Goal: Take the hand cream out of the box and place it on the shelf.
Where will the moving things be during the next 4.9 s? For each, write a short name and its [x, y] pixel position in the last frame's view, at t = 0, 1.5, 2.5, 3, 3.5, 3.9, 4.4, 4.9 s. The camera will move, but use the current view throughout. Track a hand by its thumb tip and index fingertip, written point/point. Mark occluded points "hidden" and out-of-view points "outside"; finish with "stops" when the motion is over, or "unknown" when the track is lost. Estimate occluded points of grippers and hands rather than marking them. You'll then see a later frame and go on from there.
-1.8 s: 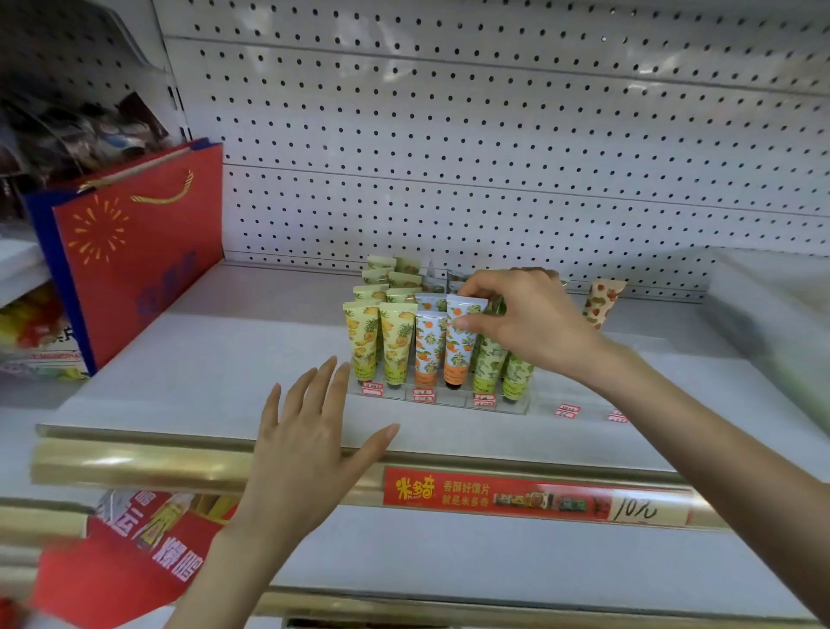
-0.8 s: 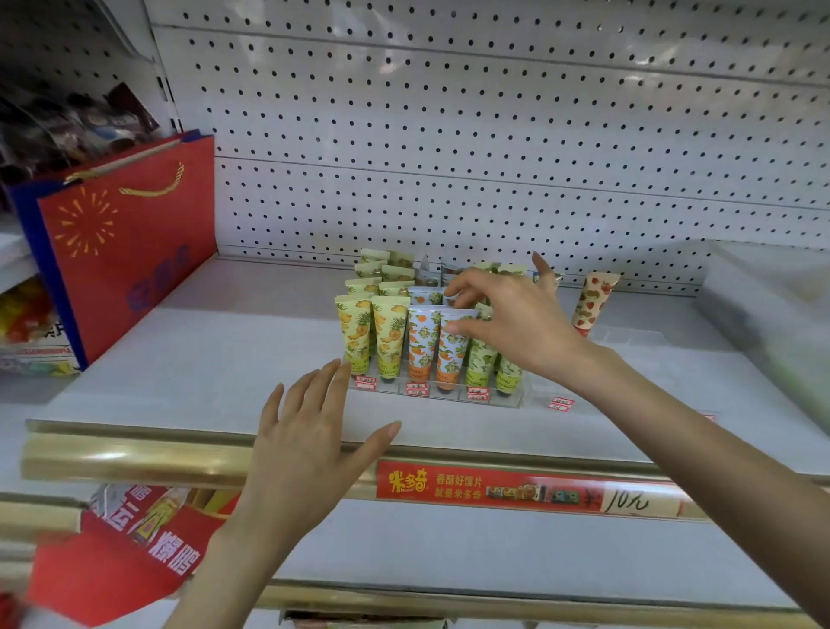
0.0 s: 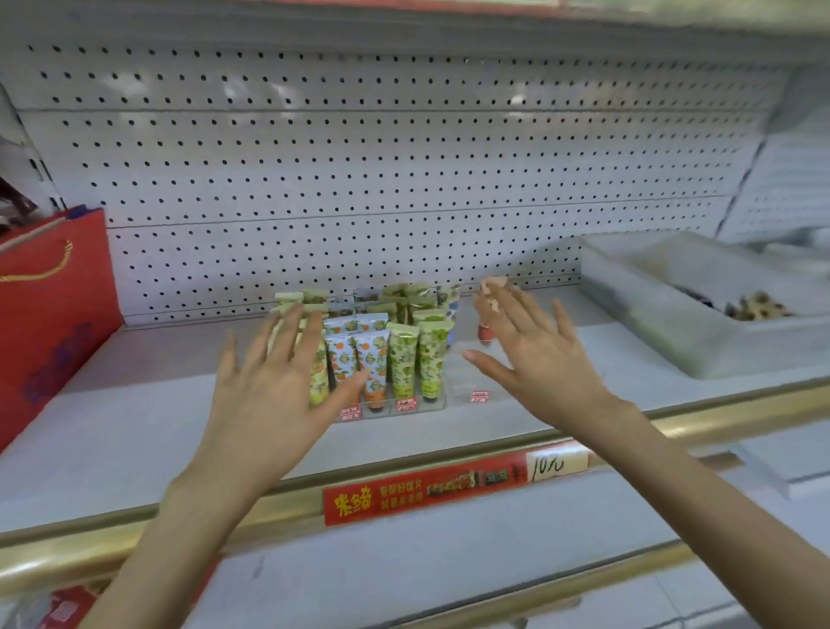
blue floral hand cream tube: hidden [634, 288] [634, 288] [633, 287] [633, 274] [657, 232] [650, 222] [633, 236]
left hand: [364, 369]/[313, 324] [732, 293]/[660, 256] [739, 265]/[675, 243] [709, 267]/[648, 244] [664, 258]/[635, 237] [665, 247]/[650, 242] [654, 237]/[652, 234] [639, 249]/[638, 243]
right hand: [465, 345]/[473, 291] [778, 288]/[765, 263] [711, 255]/[696, 243] [629, 282]/[626, 279] [635, 272]/[619, 266] [659, 230]/[642, 232] [657, 209]/[632, 228] [628, 292]/[615, 275]

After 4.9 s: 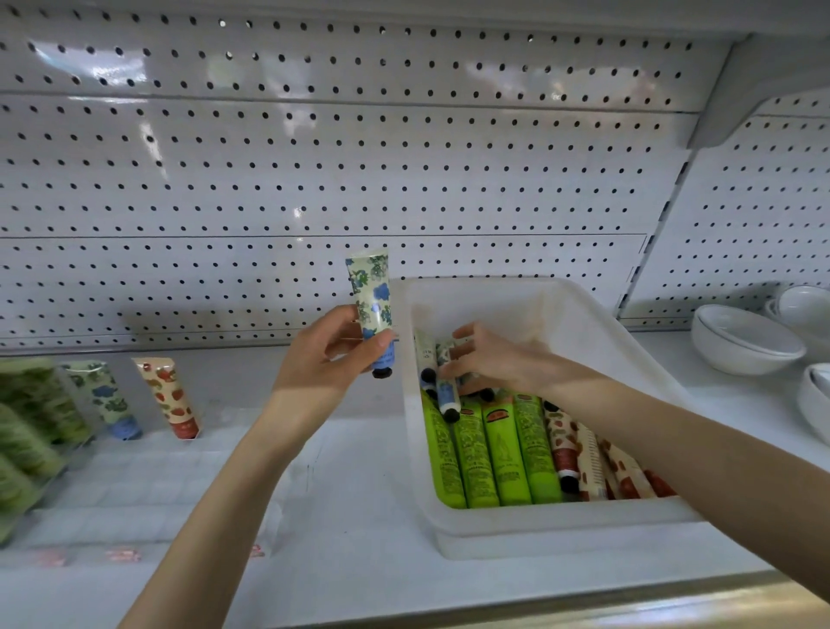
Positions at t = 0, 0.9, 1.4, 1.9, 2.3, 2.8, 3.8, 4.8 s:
blue floral hand cream tube: [373, 311] [313, 342] [259, 419] outside outside outside outside outside
blue floral hand cream tube: [447, 383] [449, 354] [418, 404] [240, 582] [97, 529] [37, 347] [146, 377] [158, 393]
left hand: [386, 332]/[387, 322] [331, 359]/[335, 327] [285, 413]/[297, 388] outside outside outside outside outside
right hand: [438, 375]/[448, 341] [448, 341]/[437, 319] [426, 381]/[414, 345] [235, 551]/[207, 513] [72, 516]/[65, 467] outside/[33, 305] [106, 359]/[119, 348] [107, 381]/[122, 364]

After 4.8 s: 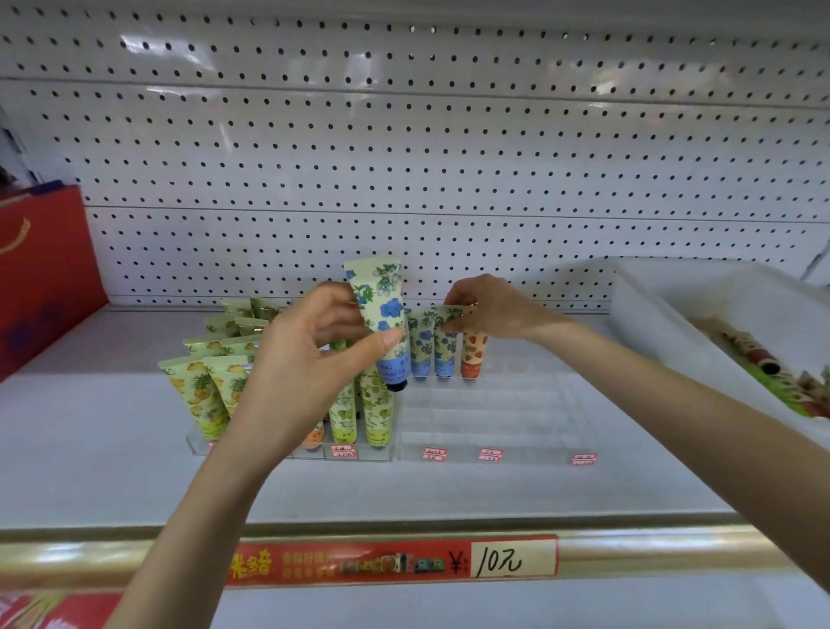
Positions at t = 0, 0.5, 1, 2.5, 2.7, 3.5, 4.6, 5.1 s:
blue floral hand cream tube: [383, 322] [383, 324] [411, 326] [418, 360] stops
left hand: [405, 333]/[374, 305] [404, 333]/[388, 305] [425, 334]/[422, 306] [367, 381]/[340, 325] [363, 383]/[336, 324] [418, 389]/[386, 302] [788, 404]/[674, 328] [747, 350]/[658, 295]
right hand: [441, 324]/[445, 313] [441, 321]/[442, 307] [416, 256]/[405, 272] [414, 337]/[410, 326] [415, 336]/[411, 322] [519, 376]/[543, 310] outside/[798, 340] [695, 344]/[689, 317]

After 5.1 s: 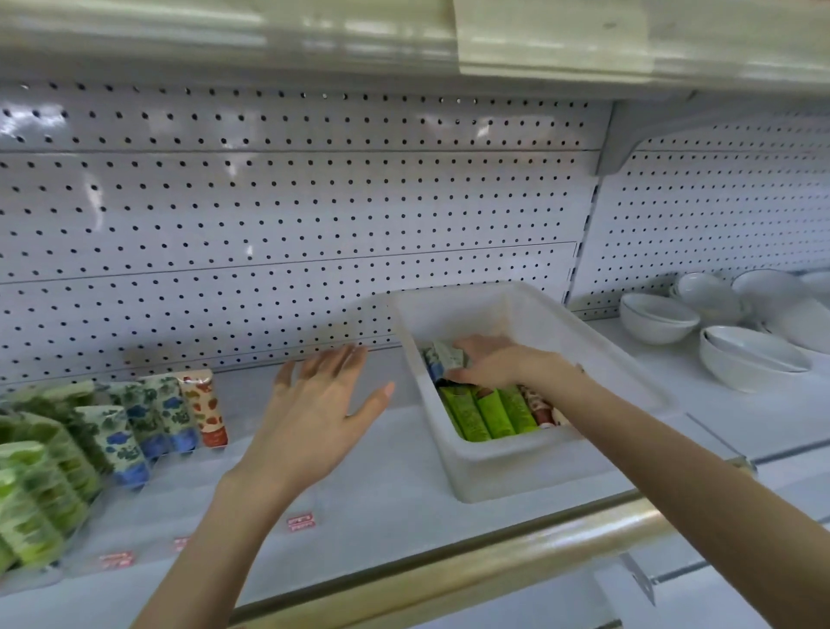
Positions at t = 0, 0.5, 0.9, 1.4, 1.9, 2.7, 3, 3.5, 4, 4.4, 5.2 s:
blue floral hand cream tube: hidden [459, 366] [423, 292] [409, 289] [402, 307] [394, 319] [377, 322] [307, 371] [95, 400] outside outside
blue floral hand cream tube: hidden hidden [483, 352] [483, 352] [473, 372] [457, 339] [445, 301] [402, 300] [265, 348] [120, 399] [150, 438]
left hand: [387, 389]/[365, 335] [394, 350]/[380, 321] [415, 312]/[404, 301] [429, 280]/[420, 274] [407, 296]/[411, 294] [399, 305]/[403, 301] [382, 308]/[385, 313] [307, 355]/[304, 339] [95, 380]/[88, 375] outside outside
right hand: [440, 372]/[450, 344] [447, 368]/[461, 363] [429, 308]/[425, 309] [427, 294]/[412, 296] [449, 359]/[476, 361] [448, 339]/[448, 328] [436, 292]/[436, 289] [392, 295]/[385, 286] [255, 344]/[263, 329] [108, 385]/[138, 359] [141, 428]/[162, 403]

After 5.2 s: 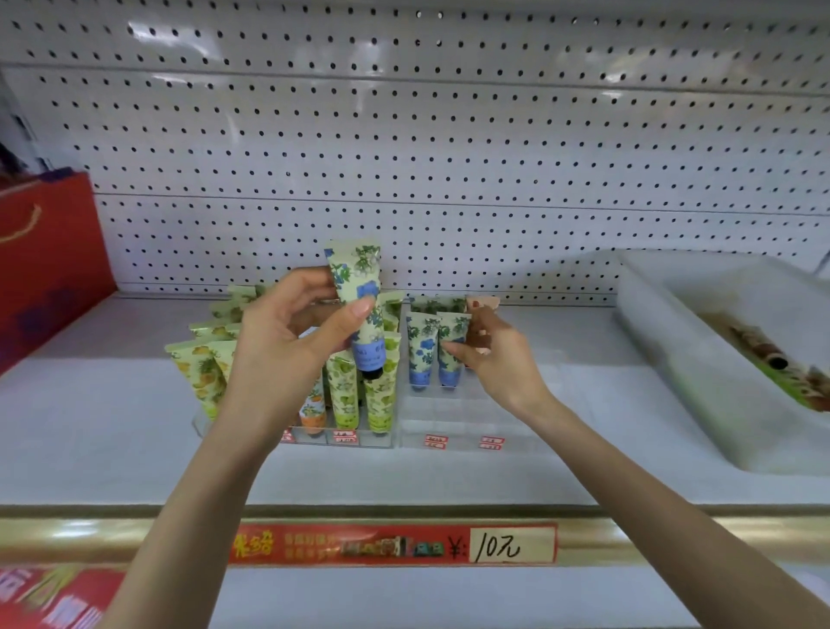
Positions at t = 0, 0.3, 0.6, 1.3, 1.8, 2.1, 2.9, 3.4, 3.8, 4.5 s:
blue floral hand cream tube: [361, 309] [372, 306] [410, 311] [450, 318] [426, 356] [420, 367] stops
left hand: [371, 303]/[363, 280] [382, 297]/[370, 268] [422, 307]/[407, 279] [442, 316]/[426, 296] [391, 369]/[354, 324] [391, 365]/[354, 323] [407, 352]/[377, 290] [550, 371]/[501, 286] [714, 348]/[618, 281] [786, 330]/[684, 278]
right hand: [444, 338]/[452, 321] [450, 345]/[456, 318] [487, 283]/[484, 277] [453, 289]/[461, 273] [418, 337]/[421, 316] [413, 348]/[411, 324] [450, 321]/[448, 314] [608, 368]/[601, 313] [765, 351]/[727, 302] [733, 333]/[711, 305]

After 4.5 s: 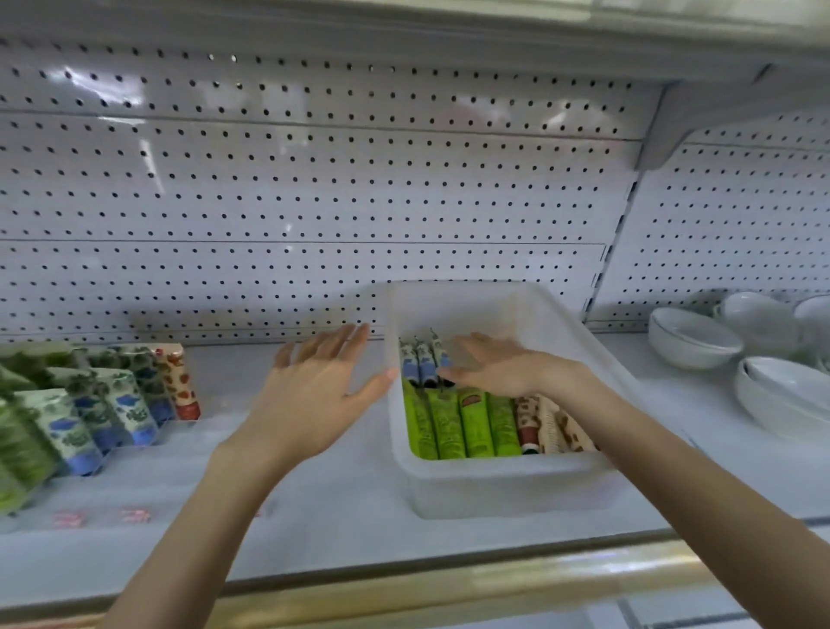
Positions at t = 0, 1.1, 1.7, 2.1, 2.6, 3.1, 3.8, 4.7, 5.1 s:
blue floral hand cream tube: [441, 355] [416, 299] [351, 276] [347, 298] [345, 315] [339, 320] [232, 353] outside outside
blue floral hand cream tube: [425, 361] [425, 361] [425, 361] [424, 361] [410, 355] [420, 300] [313, 321] [22, 422] [20, 440]
left hand: [390, 373]/[369, 316] [390, 307]/[389, 294] [361, 273]/[365, 270] [355, 290]/[360, 286] [351, 307]/[357, 303] [342, 308]/[346, 300] [236, 334]/[232, 320] outside outside
right hand: [436, 369]/[448, 338] [408, 320]/[421, 311] [385, 287]/[384, 281] [421, 340]/[420, 343] [406, 350]/[406, 351] [409, 296]/[409, 285] [316, 289]/[315, 283] [81, 391]/[110, 381] [82, 417]/[91, 406]

